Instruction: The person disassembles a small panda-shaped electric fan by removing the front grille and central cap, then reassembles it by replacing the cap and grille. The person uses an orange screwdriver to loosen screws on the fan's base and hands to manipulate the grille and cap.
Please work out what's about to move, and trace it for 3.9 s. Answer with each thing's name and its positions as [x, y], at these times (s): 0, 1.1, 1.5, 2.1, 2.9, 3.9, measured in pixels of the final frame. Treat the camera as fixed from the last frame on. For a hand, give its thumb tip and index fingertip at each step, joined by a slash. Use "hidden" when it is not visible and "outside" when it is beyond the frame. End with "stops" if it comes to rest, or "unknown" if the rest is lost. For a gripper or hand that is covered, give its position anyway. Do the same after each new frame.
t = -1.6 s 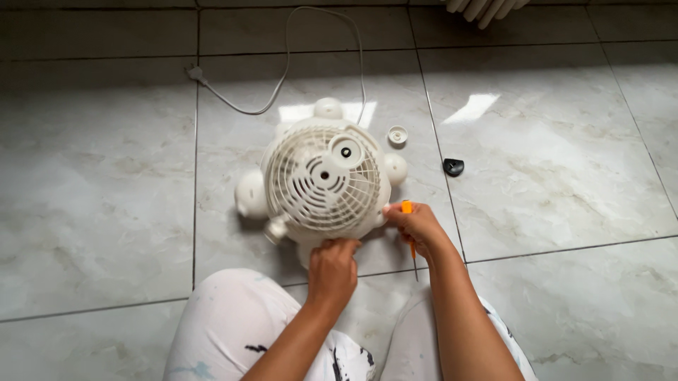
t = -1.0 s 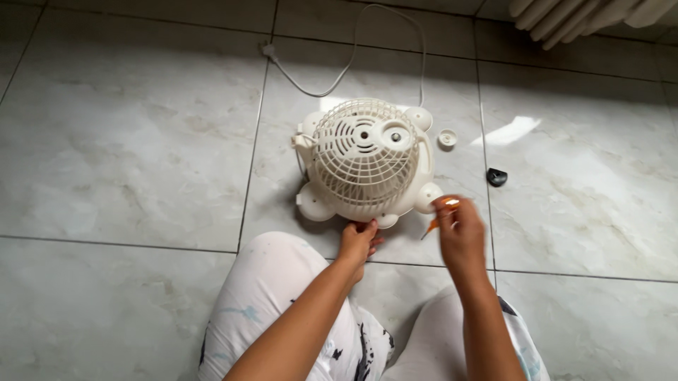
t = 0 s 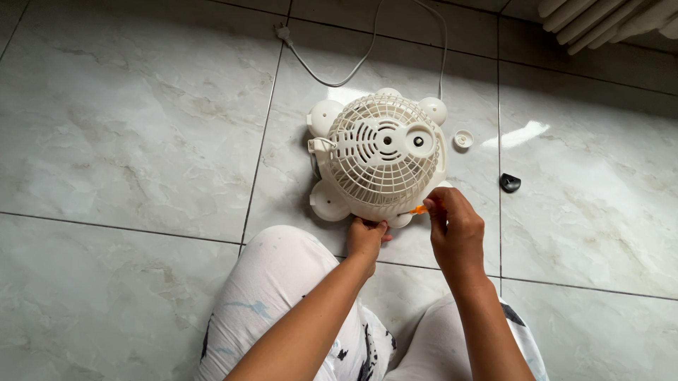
orange screwdriver: [422, 210] [416, 208] [417, 203] [418, 202] [399, 220] [414, 216]
left hand: [385, 221]/[381, 216] [397, 218]/[397, 230] [397, 215]/[391, 230] [398, 214]/[394, 233] [403, 215]/[403, 205] [420, 214]/[427, 202]
right hand: [426, 199]/[433, 198] [416, 196]/[423, 196] [420, 195]/[426, 193] [422, 197]/[441, 202] [412, 225]/[405, 212] [438, 222]/[436, 212]

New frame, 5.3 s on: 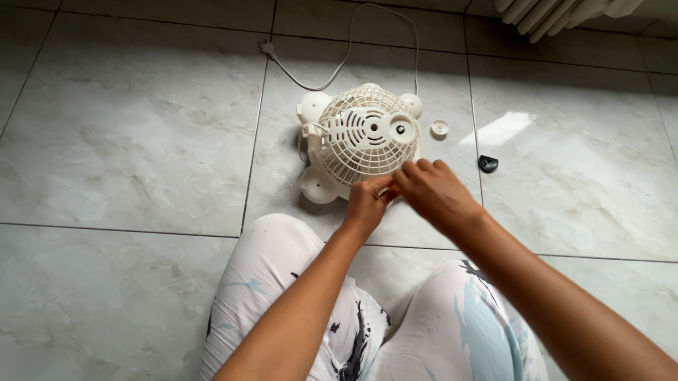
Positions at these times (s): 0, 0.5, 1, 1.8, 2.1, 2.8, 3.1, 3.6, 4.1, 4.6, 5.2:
white panda-shaped electric fan: [361, 141] [364, 139] [365, 140] [364, 143] [358, 140] [356, 141] [350, 152] [337, 162] [336, 158] [340, 157] [355, 145]
orange screwdriver: [390, 192] [393, 195] [389, 189] [375, 195] [378, 194] [379, 198] [392, 202] [395, 201] [388, 198] [452, 187] [516, 177]
left hand: [399, 192]/[401, 178] [402, 200]/[396, 187] [392, 193]/[394, 183] [382, 177]/[380, 132] [382, 172]/[376, 130] [379, 169]/[375, 131] [375, 181]/[369, 141] [349, 207]/[365, 162] [354, 206]/[367, 162] [350, 203]/[369, 160] [353, 190]/[377, 154]
right hand: [402, 194]/[405, 181] [397, 191]/[413, 208] [407, 190]/[408, 186] [380, 203]/[394, 199] [378, 190]/[394, 191] [382, 195]/[392, 200] [396, 199]/[400, 200] [405, 213]/[402, 192] [391, 200]/[393, 196] [391, 187]/[393, 184] [496, 179]/[499, 186]

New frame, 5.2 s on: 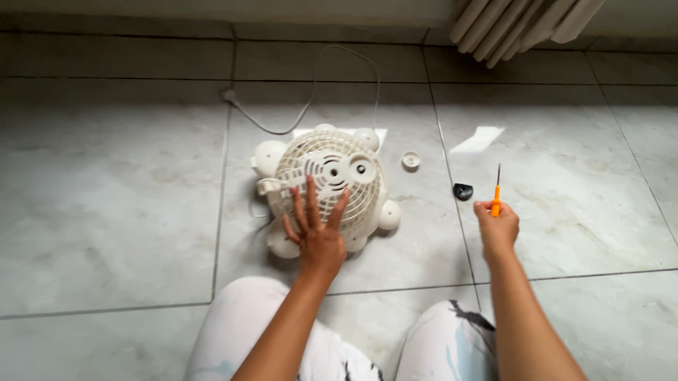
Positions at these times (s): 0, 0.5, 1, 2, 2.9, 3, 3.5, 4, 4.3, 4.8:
white panda-shaped electric fan: [326, 186] [337, 173] [336, 173] [325, 179] [334, 266] [338, 264] [339, 283] [345, 278] [344, 279] [341, 286]
orange screwdriver: [497, 199] [476, 180] [463, 184] [442, 207] [481, 206] [472, 212] [441, 230] [393, 213] [367, 229] [398, 211]
black plastic panda ear piece: [462, 192] [463, 184] [457, 184] [456, 205] [446, 237] [433, 246] [382, 254] [362, 239] [346, 252] [362, 238]
left hand: [330, 233]/[350, 195] [323, 218]/[341, 184] [324, 218]/[344, 183] [381, 227]/[389, 218] [339, 187]/[340, 154] [353, 187]/[359, 170] [364, 177]/[389, 177] [365, 242]/[390, 184] [357, 242]/[384, 185] [368, 241]/[383, 190]
right hand: [477, 203]/[481, 209] [463, 189]/[470, 195] [454, 192]/[461, 198] [453, 215]/[460, 209] [442, 222]/[445, 182] [426, 228]/[430, 184] [395, 237]/[401, 228] [370, 227]/[378, 224] [367, 238]/[373, 228] [369, 227]/[376, 228]

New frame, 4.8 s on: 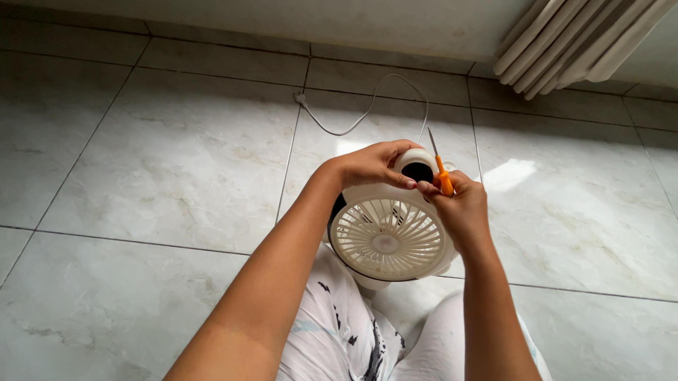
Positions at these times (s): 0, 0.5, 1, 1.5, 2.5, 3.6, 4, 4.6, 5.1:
white panda-shaped electric fan: [390, 226] [393, 228] [399, 216] [389, 141] [379, 170] [386, 168] [386, 169] [379, 161] [356, 134]
orange screwdriver: [441, 169] [451, 162] [442, 150] [428, 160] [467, 175] [409, 165] [443, 171] [441, 201] [455, 187]
left hand: [416, 189]/[429, 159] [416, 184]/[417, 164] [419, 175]/[412, 154] [394, 178]/[393, 160] [396, 211]/[402, 220] [403, 218]/[405, 222] [404, 218]/[405, 221] [407, 196]/[413, 202] [372, 197]/[359, 195]
right hand: [418, 180]/[422, 183] [419, 177]/[436, 160] [424, 171]/[419, 151] [414, 183]/[412, 157] [455, 206]/[465, 209] [416, 217]/[420, 211] [451, 222]/[458, 220] [439, 245]/[451, 230] [391, 190]/[374, 185]

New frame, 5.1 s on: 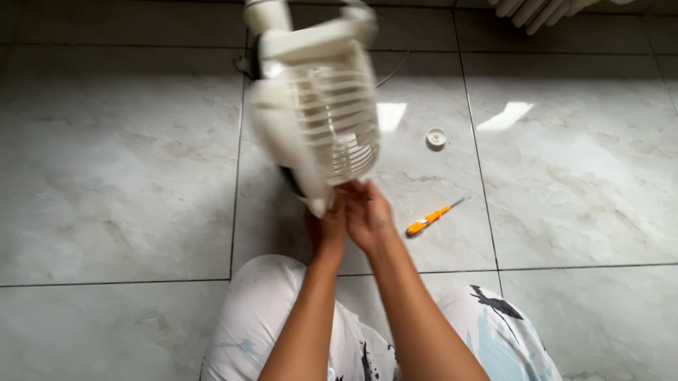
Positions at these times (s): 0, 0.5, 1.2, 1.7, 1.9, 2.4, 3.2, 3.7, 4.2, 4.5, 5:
white panda-shaped electric fan: [314, 111] [391, 157] [376, 109] [313, 110] [326, 133] [342, 161] [346, 160] [347, 159] [341, 154] stops
small metal screw: hidden hidden hidden hidden hidden [395, 217] hidden hidden [409, 207] [407, 205] [385, 207]
left hand: [342, 192]/[327, 188] [332, 210]/[312, 175] [344, 163]/[317, 172] [309, 151]/[323, 171] [335, 188]/[356, 197] [373, 212]/[388, 222] [379, 212]/[388, 221] [381, 211]/[395, 221] [378, 206]/[390, 216] stops
right hand: [364, 181]/[344, 175] [342, 193]/[323, 189] [379, 214]/[377, 218] [401, 218]/[391, 216] [401, 204]/[391, 194] [396, 218]/[396, 213] [380, 211]/[383, 209] [419, 201]/[420, 195] [411, 206]/[413, 202] [408, 204]/[414, 200] [387, 207]/[394, 196]

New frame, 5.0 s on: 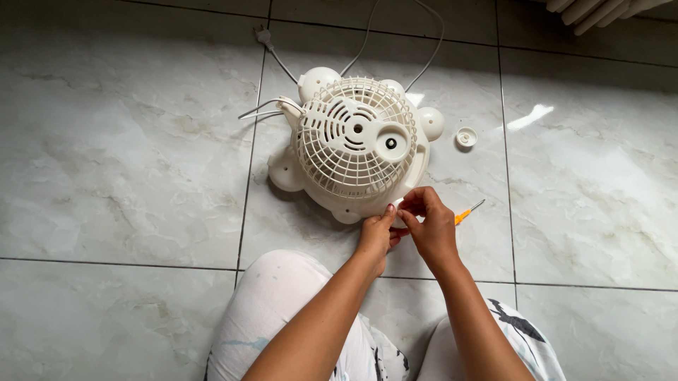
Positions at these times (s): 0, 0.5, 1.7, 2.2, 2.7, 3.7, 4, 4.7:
white panda-shaped electric fan: [356, 147] [356, 146] [355, 148] [354, 146] [367, 164] [400, 202] [400, 203] [397, 191]
orange screwdriver: [462, 216] [462, 216] [424, 197] [420, 194] [412, 224] [408, 306] [416, 338] [430, 330]
left hand: [392, 205]/[402, 215] [392, 205]/[403, 216] [390, 206]/[401, 216] [390, 205]/[401, 214] [390, 226]/[397, 238] [412, 267]/[409, 260] [417, 277]/[417, 266] [385, 268]/[407, 259]
right hand: [401, 210]/[410, 200] [401, 210]/[408, 195] [433, 197]/[440, 174] [428, 200]/[430, 175] [413, 218]/[413, 208] [414, 266]/[426, 262] [422, 294]/[416, 285] [431, 289]/[424, 279]

